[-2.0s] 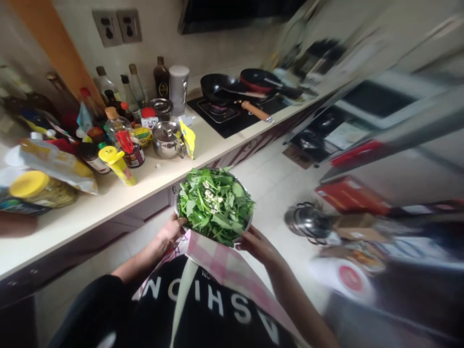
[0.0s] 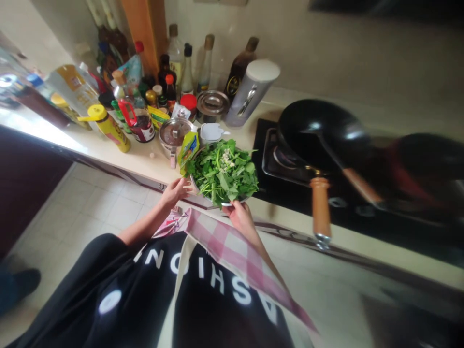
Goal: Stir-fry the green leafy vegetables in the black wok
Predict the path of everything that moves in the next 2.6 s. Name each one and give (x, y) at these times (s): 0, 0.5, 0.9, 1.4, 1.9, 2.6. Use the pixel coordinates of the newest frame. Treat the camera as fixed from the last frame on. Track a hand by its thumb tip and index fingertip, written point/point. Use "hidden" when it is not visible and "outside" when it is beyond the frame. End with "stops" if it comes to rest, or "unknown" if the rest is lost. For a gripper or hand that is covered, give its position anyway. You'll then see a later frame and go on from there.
left hand: (184, 177)/(186, 180) (177, 160)/(175, 161) (173, 161)/(174, 167) (154, 161)/(151, 153) (151, 156)/(152, 152) (166, 154)/(163, 163)
right hand: (229, 200)/(232, 199) (229, 202)/(231, 201) (230, 202)/(233, 203) (228, 203)/(232, 202) (226, 203)/(230, 204) (218, 198)/(223, 199)

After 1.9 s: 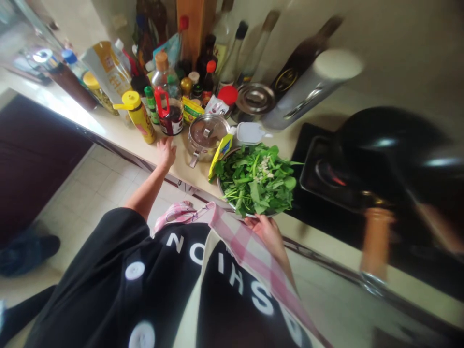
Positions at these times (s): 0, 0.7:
bowl of green leafy vegetables: (257, 180) (246, 177)
left hand: (175, 149)/(177, 144) (195, 151)/(190, 159)
right hand: (253, 212)/(256, 214) (246, 206)/(250, 207)

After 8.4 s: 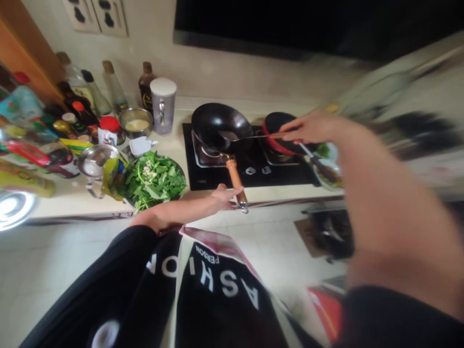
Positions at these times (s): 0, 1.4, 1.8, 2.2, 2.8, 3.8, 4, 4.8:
black wok with wooden handle: (220, 127) (232, 131) stops
metal spatula with wooden handle: hidden (242, 132) (243, 135) (232, 135) (231, 129) (264, 137) (255, 133) (254, 137)

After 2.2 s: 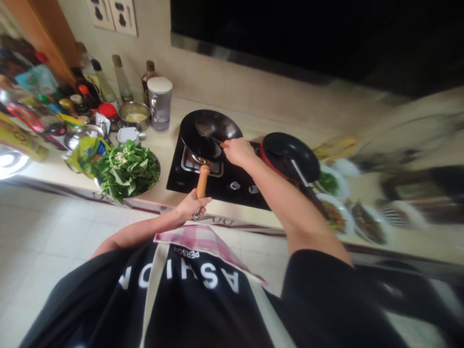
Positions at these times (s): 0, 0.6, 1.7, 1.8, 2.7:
metal spatula with wooden handle: (215, 141) (215, 135) (241, 148) (234, 142) (233, 146)
right hand: (225, 149)/(223, 149) (224, 145)/(221, 147) (261, 134)/(258, 137) (251, 137)/(248, 138) (243, 141)/(245, 143)

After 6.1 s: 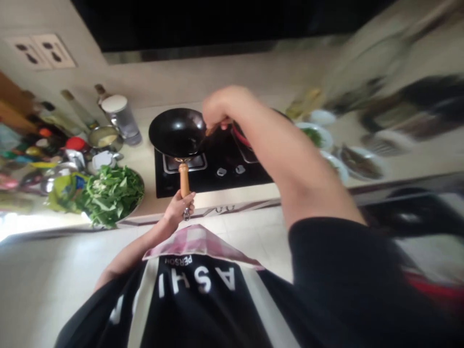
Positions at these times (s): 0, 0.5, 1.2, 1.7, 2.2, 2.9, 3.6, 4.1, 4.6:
metal spatula with wooden handle: hidden (198, 136) (194, 141) (191, 146) (200, 140) (192, 143) (201, 148) (207, 144) (216, 141)
left hand: (199, 191)/(189, 193) (198, 192)/(190, 195) (199, 192)/(190, 195) (200, 192)/(191, 195) (200, 192)/(191, 195) (200, 191)/(190, 195) (199, 191)/(191, 194) (194, 191)/(187, 193) (191, 196)/(182, 196)

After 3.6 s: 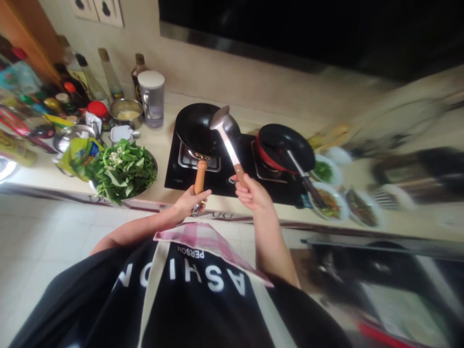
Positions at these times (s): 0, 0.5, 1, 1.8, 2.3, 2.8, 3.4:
metal spatula with wooden handle: (230, 148) (237, 145) (243, 145) (229, 142) (220, 137) (211, 133) (221, 141)
left hand: (213, 189)/(203, 190) (210, 188)/(200, 189) (204, 193)/(194, 189) (205, 192)/(194, 189) (207, 192)/(194, 189) (206, 192)/(194, 189) (199, 184)/(196, 188)
right hand: (239, 172)/(233, 178) (247, 170)/(241, 177) (268, 140)/(264, 136) (244, 137)/(241, 136) (232, 137)/(235, 139) (221, 136)/(224, 140) (235, 143)/(238, 147)

